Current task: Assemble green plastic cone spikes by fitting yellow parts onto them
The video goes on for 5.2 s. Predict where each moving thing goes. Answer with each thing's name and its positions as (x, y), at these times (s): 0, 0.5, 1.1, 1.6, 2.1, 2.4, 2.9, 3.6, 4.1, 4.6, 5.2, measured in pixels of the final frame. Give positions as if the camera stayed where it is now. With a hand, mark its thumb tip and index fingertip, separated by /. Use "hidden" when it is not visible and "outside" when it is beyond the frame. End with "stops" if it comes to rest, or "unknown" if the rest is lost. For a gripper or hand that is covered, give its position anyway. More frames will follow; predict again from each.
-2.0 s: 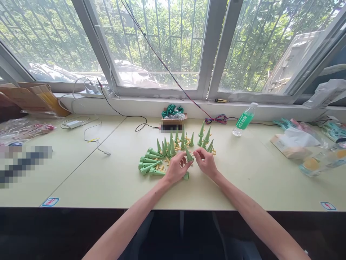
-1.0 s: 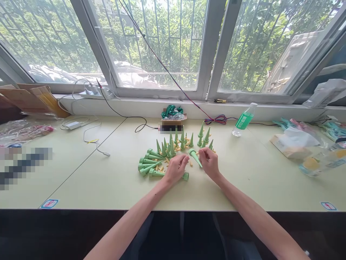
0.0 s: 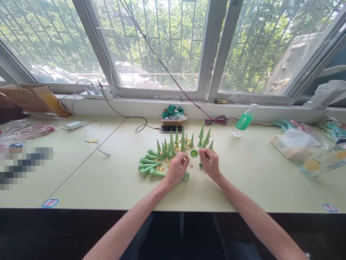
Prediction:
green plastic cone spike: (194, 153) (192, 158) (192, 155) (190, 158) (190, 157) (190, 157) (191, 160) (191, 159) (192, 156) (189, 157) (190, 159)
left hand: (190, 159)/(190, 161) (191, 160)/(191, 168) (191, 160)/(191, 157) (188, 156)/(190, 169) (189, 156)/(189, 168) (189, 157)/(186, 168) (191, 159)/(188, 164) (192, 163)/(192, 151) (192, 160)/(190, 152) (183, 152)/(194, 169) (187, 155)/(189, 169)

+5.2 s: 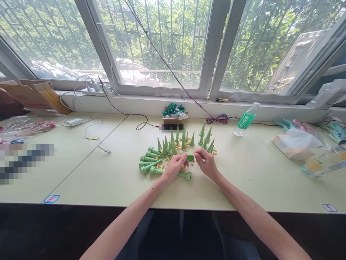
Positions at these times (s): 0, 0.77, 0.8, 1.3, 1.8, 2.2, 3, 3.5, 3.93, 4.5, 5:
left hand: (187, 154)/(190, 167) (194, 164)/(191, 164) (194, 164)/(191, 165) (193, 163)/(193, 160) (193, 162)/(193, 156) (191, 160)/(193, 153) (191, 158)/(192, 169) (194, 163)/(190, 165) (194, 164)/(189, 163) (193, 161)/(189, 162) (186, 153)/(192, 168)

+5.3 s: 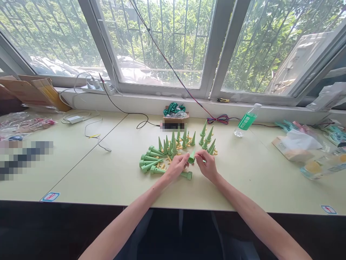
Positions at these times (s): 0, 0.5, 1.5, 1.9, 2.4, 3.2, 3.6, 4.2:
green plastic cone spike: (192, 157) (191, 154) (189, 152) (189, 153) (189, 153) (187, 153) stops
left hand: (190, 153)/(191, 167) (195, 160)/(193, 163) (191, 157)/(193, 159) (191, 159)/(193, 163) (191, 159)/(191, 165) (189, 156)/(188, 155) stops
right hand: (196, 155)/(196, 159) (196, 154)/(197, 159) (191, 159)/(194, 160) (191, 161)/(192, 162) (189, 162)/(192, 165) (196, 154)/(194, 153) (192, 161)/(190, 157) (193, 160)/(193, 161)

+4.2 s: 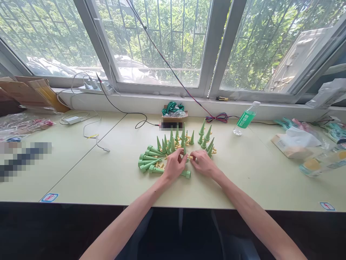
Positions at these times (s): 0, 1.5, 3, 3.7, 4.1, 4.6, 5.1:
small yellow plastic cap: (192, 160) hidden (196, 152) (194, 151) (192, 153) stops
right hand: (192, 159)/(192, 160) (194, 153)/(193, 154) (196, 149)/(194, 152) (196, 150)/(195, 154) (193, 152)/(192, 156) stops

